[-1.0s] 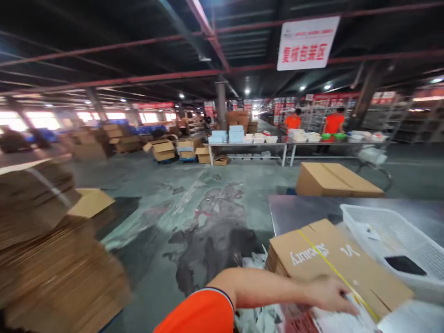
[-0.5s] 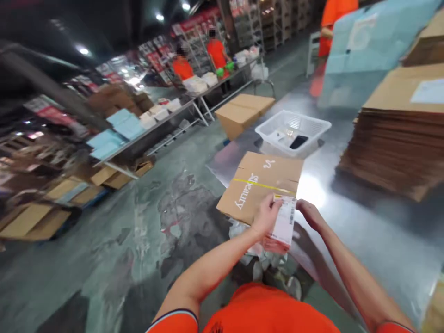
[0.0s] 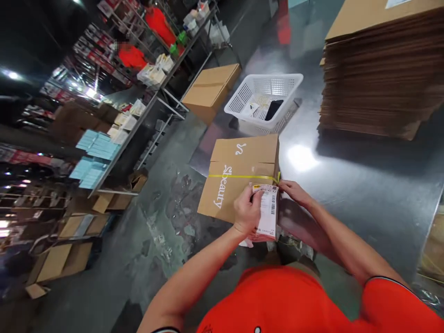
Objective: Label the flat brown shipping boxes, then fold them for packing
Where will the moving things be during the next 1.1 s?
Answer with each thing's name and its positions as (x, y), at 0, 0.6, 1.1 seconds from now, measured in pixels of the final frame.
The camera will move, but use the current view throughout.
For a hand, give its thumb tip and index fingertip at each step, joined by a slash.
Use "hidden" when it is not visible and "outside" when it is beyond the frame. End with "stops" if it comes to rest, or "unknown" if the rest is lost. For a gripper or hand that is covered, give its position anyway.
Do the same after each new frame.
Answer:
yellow plastic strap: (250, 177) (243, 178) (252, 195)
strip of shipping labels: (266, 213) (266, 226) (274, 240)
left hand: (259, 191)/(256, 201) (268, 184)/(265, 192) (297, 226)/(297, 229)
right hand: (277, 182)/(283, 190) (279, 193)/(276, 190) (282, 190)/(283, 199)

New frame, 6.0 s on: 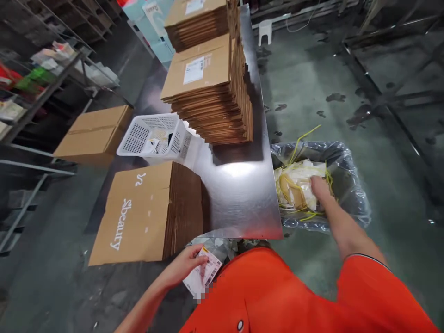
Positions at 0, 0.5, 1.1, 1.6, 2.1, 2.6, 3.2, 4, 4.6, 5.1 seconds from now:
strip of shipping labels: (203, 273) (184, 276) (122, 265) (96, 292) (97, 275) (150, 265) (128, 248) (104, 252) (142, 265) (90, 257)
flat brown shipping box: (135, 213) (135, 213) (135, 213) (135, 213) (176, 188) (258, 183) (258, 183) (258, 183) (258, 183) hidden
flat brown shipping box: hidden hidden hidden hidden hidden (114, 217) (114, 217) (134, 211) (211, 196) (210, 217)
flat brown shipping box: hidden hidden hidden hidden hidden hidden hidden hidden (121, 218) (135, 208)
left hand: (212, 257)/(208, 260) (181, 264)/(182, 265) (117, 277)/(128, 274) (87, 284)/(105, 279) (77, 286)/(108, 266) (147, 278)/(156, 274) (119, 265)/(130, 270) (96, 260)/(111, 249) (138, 279)/(154, 267) (90, 266)/(108, 254)

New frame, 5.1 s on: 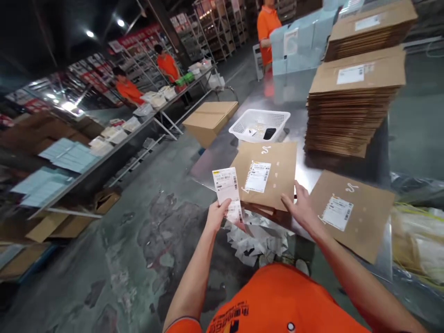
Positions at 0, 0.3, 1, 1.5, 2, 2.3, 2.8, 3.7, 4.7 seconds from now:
strip of shipping labels: (228, 194) (200, 188) (254, 206) (244, 228) (227, 221) (232, 203) (285, 237) (239, 214) (270, 226)
flat brown shipping box: (264, 175) (259, 171) (346, 210) (346, 210) (346, 210) (346, 210) hidden hidden hidden
flat brown shipping box: hidden hidden (260, 177) (260, 177) (260, 177) (260, 177) (341, 213) (323, 207) hidden
flat brown shipping box: hidden hidden hidden hidden hidden hidden (255, 177) (255, 177) (342, 213)
left hand: (233, 199)/(232, 199) (210, 197)/(214, 190) (254, 217)/(256, 219) (241, 208)/(236, 216) (228, 222)/(234, 222) (234, 205)/(239, 204) (287, 238)/(288, 248) (233, 221)/(231, 227) (267, 225)/(271, 235)
right hand: (286, 193)/(293, 180) (290, 183)/(296, 168) (312, 207)/(316, 189) (245, 206)/(248, 211) (250, 171)/(250, 162) (258, 195)/(259, 184) (346, 214)/(361, 209) (252, 169)/(255, 164) (360, 213)/(374, 215)

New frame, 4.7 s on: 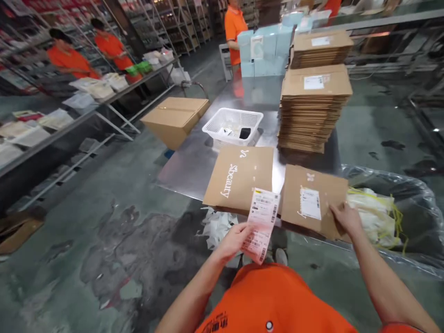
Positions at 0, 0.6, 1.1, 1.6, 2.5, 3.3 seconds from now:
strip of shipping labels: (261, 225) (236, 226) (217, 236) (224, 208) (264, 233) (242, 213)
flat brown shipping box: (241, 177) (241, 177) (241, 177) (248, 175) (316, 200) (309, 199)
left hand: (259, 226)/(262, 234) (234, 209)/(231, 215) (214, 234)/(216, 240) (222, 216)/(227, 213) (263, 231)/(263, 240) (238, 217)/(235, 223)
right hand: (328, 200)/(336, 200) (235, 210)/(238, 212) (237, 167)/(238, 156) (271, 180)/(278, 173) (337, 210)/(342, 201) (243, 174)/(244, 175)

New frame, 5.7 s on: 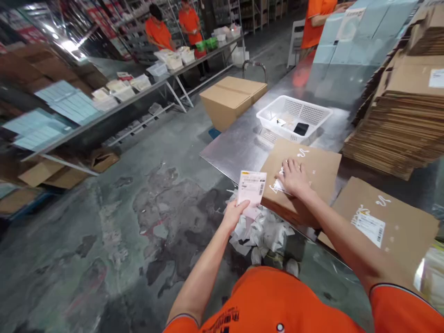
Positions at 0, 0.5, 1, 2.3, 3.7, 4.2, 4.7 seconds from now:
strip of shipping labels: (250, 192) (303, 228) (308, 244) (249, 237) hidden hidden hidden
flat brown shipping box: (301, 181) (343, 196) (381, 233) (381, 233) hidden hidden hidden
flat brown shipping box: hidden (294, 181) (294, 181) (294, 181) (408, 246) outside outside
left hand: (250, 203)/(250, 200) (296, 236)/(298, 237) (311, 257)/(301, 242) (250, 230)/(247, 223) (364, 208)/(352, 213) (380, 235)/(361, 218) (394, 213)/(371, 199)
right hand: (275, 177)/(280, 166) (381, 211)/(392, 205) (320, 221)/(316, 225) (288, 170)/(293, 157) (422, 247)/(412, 250) outside outside

